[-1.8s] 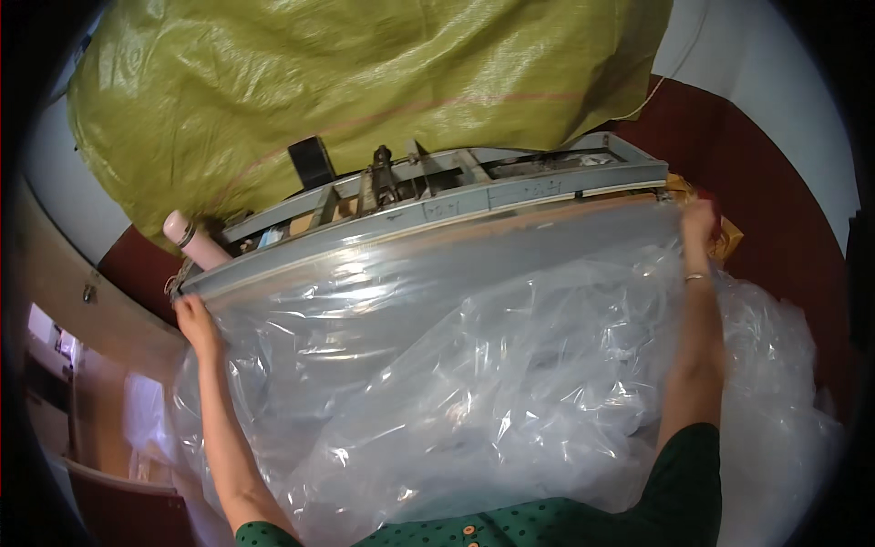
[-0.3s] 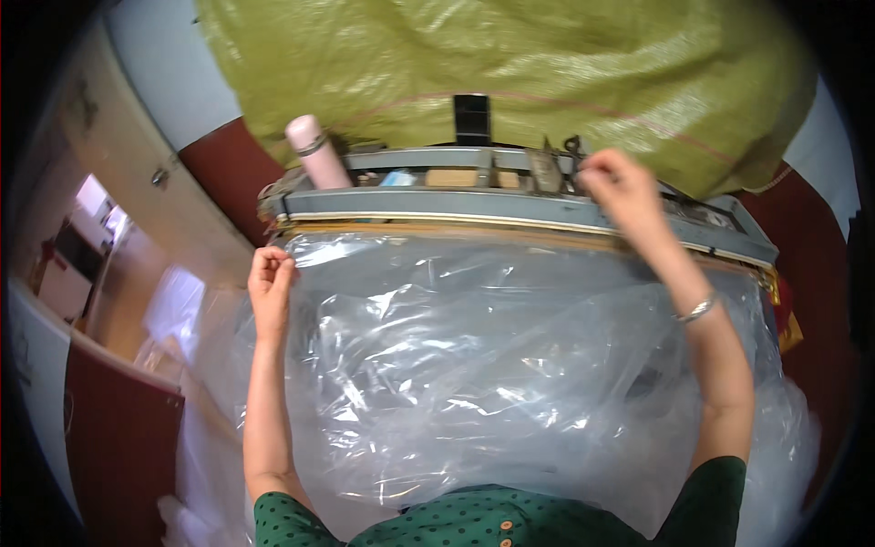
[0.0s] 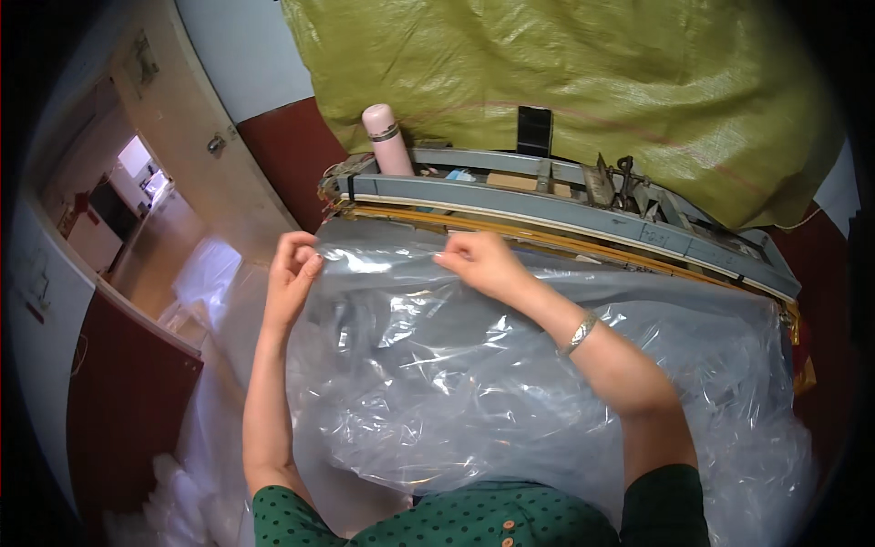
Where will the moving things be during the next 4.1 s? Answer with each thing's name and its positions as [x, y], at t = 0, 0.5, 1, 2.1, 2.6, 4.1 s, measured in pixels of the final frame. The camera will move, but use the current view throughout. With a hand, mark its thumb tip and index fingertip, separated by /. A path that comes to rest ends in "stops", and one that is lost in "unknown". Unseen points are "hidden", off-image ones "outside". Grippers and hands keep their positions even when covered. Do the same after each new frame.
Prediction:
large clear plastic sheet: [513, 376] [574, 419] [570, 438] [596, 427] [630, 402] [576, 412]
left hand: [319, 255]/[317, 248] [472, 401]/[467, 393] [343, 370]/[345, 369] [560, 349]/[564, 314] [600, 264]/[585, 269] [398, 339]/[413, 317]
right hand: [440, 259]/[451, 262] [752, 343]/[753, 349] [801, 387]/[800, 394] [791, 379]/[790, 388] [786, 369]/[788, 376] [783, 365]/[783, 371]

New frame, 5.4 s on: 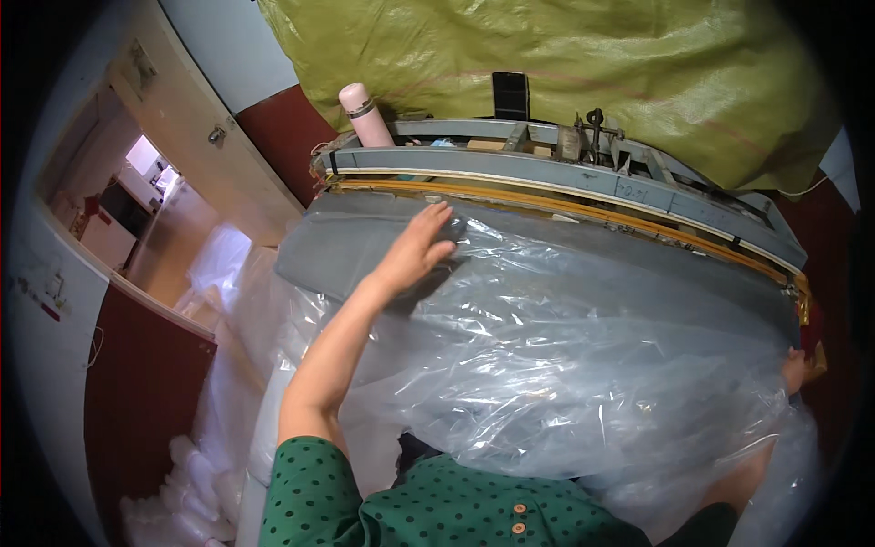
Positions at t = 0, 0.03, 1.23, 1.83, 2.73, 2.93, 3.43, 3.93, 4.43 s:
large clear plastic sheet: [561, 362] [560, 361] [575, 353] [579, 334] [550, 351] [559, 385] [533, 363] [474, 359] [502, 358]
left hand: [443, 253]/[439, 224] [450, 254]/[446, 221] [359, 198]/[359, 204] [355, 188]/[353, 193] [392, 217]/[387, 219] [474, 258]/[466, 258] [455, 263]/[434, 260] [426, 248]/[407, 242] [442, 264]/[434, 233]
right hand: [789, 346]/[792, 350] [791, 345]/[793, 349] [787, 309]/[784, 312] [768, 276]/[770, 284] [783, 388]/[785, 388] [758, 455]/[760, 456] [712, 255]/[713, 228] [456, 240]/[458, 244] [540, 224]/[534, 222]

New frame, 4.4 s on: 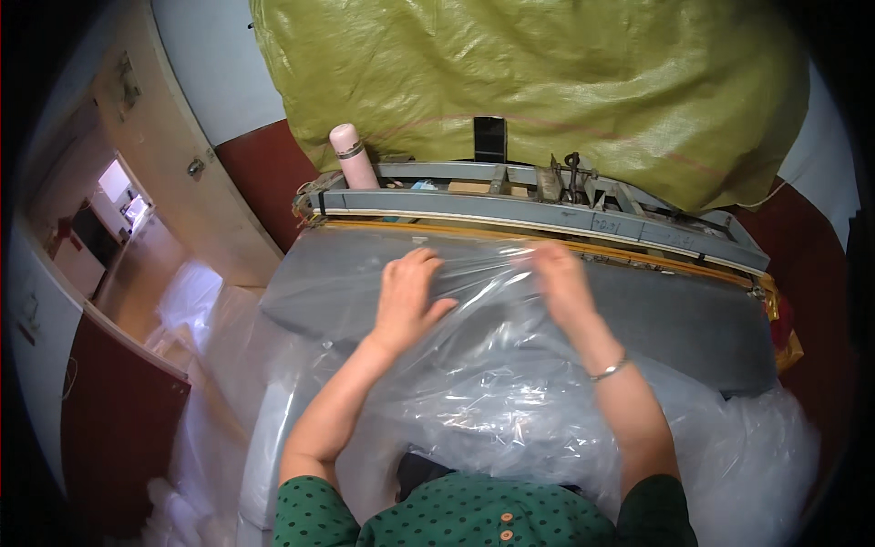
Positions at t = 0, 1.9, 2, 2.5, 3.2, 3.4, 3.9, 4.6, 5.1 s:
large clear plastic sheet: [506, 383] [547, 424] [535, 421] [530, 385] [530, 411] [527, 408] [545, 404] [566, 355] [560, 348]
left hand: [445, 298]/[438, 269] [313, 389]/[337, 368] [366, 412]/[383, 403] [254, 214]/[255, 201] [396, 303]/[391, 299] [405, 279]/[399, 279] [421, 276]/[416, 271] [356, 223]/[356, 232] [350, 227]/[345, 228]
right hand: [534, 257]/[528, 255] [768, 341]/[767, 347] [768, 339]/[767, 345] [775, 346]/[776, 349] [772, 348]/[775, 351] [773, 350]/[774, 351] [800, 358]/[796, 356] [744, 282]/[742, 289] [751, 292]/[753, 293]

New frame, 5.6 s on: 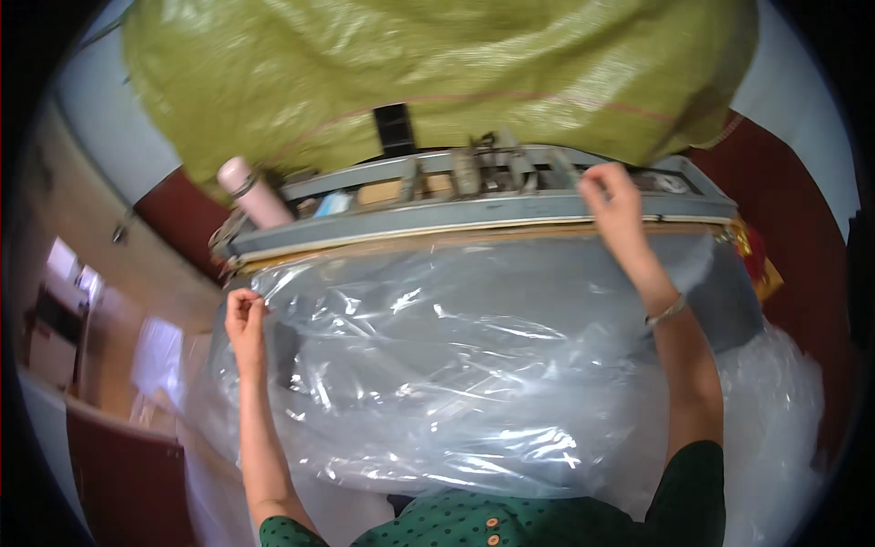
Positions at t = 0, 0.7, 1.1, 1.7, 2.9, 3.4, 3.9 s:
large clear plastic sheet: [472, 369] [476, 395] [500, 425] [506, 424] [513, 403] [502, 379] [496, 363]
left hand: [259, 299]/[256, 298] [303, 434]/[300, 420] [269, 432]/[269, 429] [339, 418]/[330, 395] [364, 288]/[359, 287] [290, 255]/[298, 263] [305, 254]/[307, 263]
right hand: [585, 185]/[590, 175] [631, 305]/[635, 308] [693, 302]/[695, 305] [696, 303]/[697, 307] [716, 354]/[715, 357] [694, 244]/[691, 252] [657, 225]/[659, 230]

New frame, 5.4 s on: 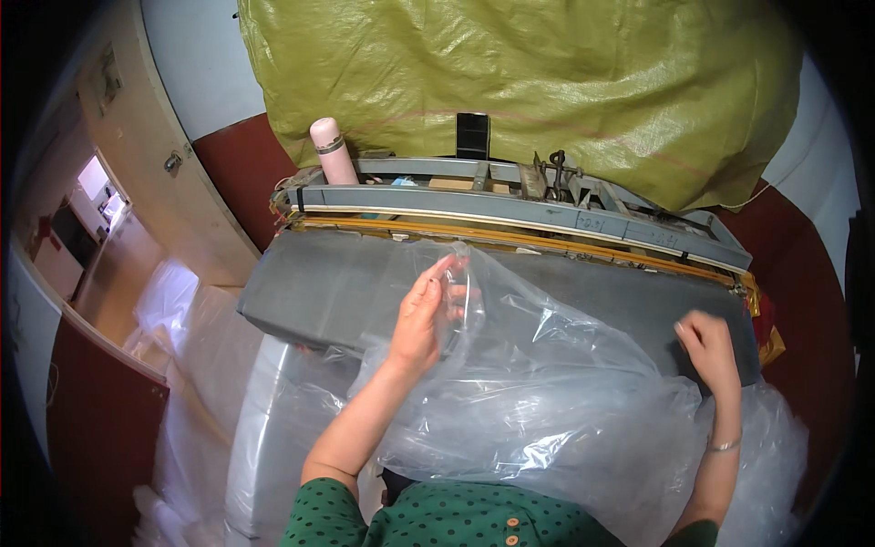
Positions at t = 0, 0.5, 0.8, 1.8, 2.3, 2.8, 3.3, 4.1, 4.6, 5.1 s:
large clear plastic sheet: [533, 397] [502, 398] [564, 388] [552, 410] [581, 408] [568, 402] [536, 395] [546, 384] [553, 385] [582, 391]
left hand: [435, 280]/[453, 260] [441, 312]/[451, 294] [395, 354]/[392, 331] [486, 478]/[495, 468] [358, 381]/[375, 338] [313, 381]/[320, 373] [415, 307]/[418, 291] [437, 270]/[428, 266] [441, 283]/[436, 272] [426, 263]/[423, 262]
right hand: [681, 331]/[688, 335] [504, 214]/[494, 220] [749, 276]/[751, 272] [745, 329]/[745, 337] [747, 330]/[748, 340] [747, 328]/[746, 336] [748, 332]/[747, 340] [750, 333]/[749, 342] [774, 340]/[772, 339] [767, 340]/[767, 335]

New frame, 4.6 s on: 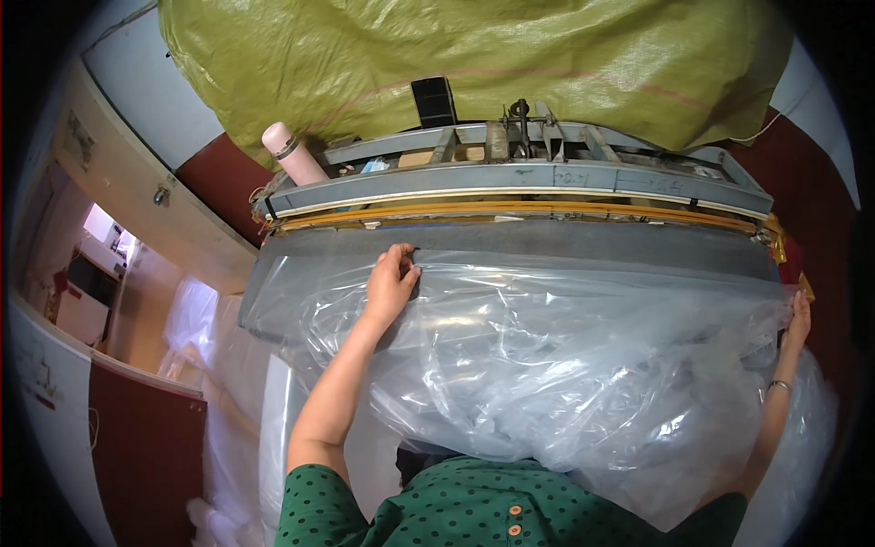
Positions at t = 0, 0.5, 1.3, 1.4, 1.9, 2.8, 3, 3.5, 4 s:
large clear plastic sheet: [554, 362] [582, 371] [556, 319] [557, 318] [555, 317] [490, 347] [486, 370] [506, 371] [500, 357]
left hand: [417, 268]/[411, 257] [398, 250]/[395, 250] [340, 218]/[342, 225] [341, 216]/[343, 224] [330, 225]/[327, 226] [301, 298]/[295, 292] [285, 312]/[280, 303] [370, 394]/[377, 395] [285, 317]/[267, 298]
right hand: [799, 293]/[798, 292] [793, 295]/[792, 290] [727, 219]/[724, 226] [727, 219]/[724, 226] [739, 227]/[740, 228] [572, 238]/[579, 240] [662, 270]/[670, 276] [678, 278]/[684, 287] [685, 284]/[692, 292]

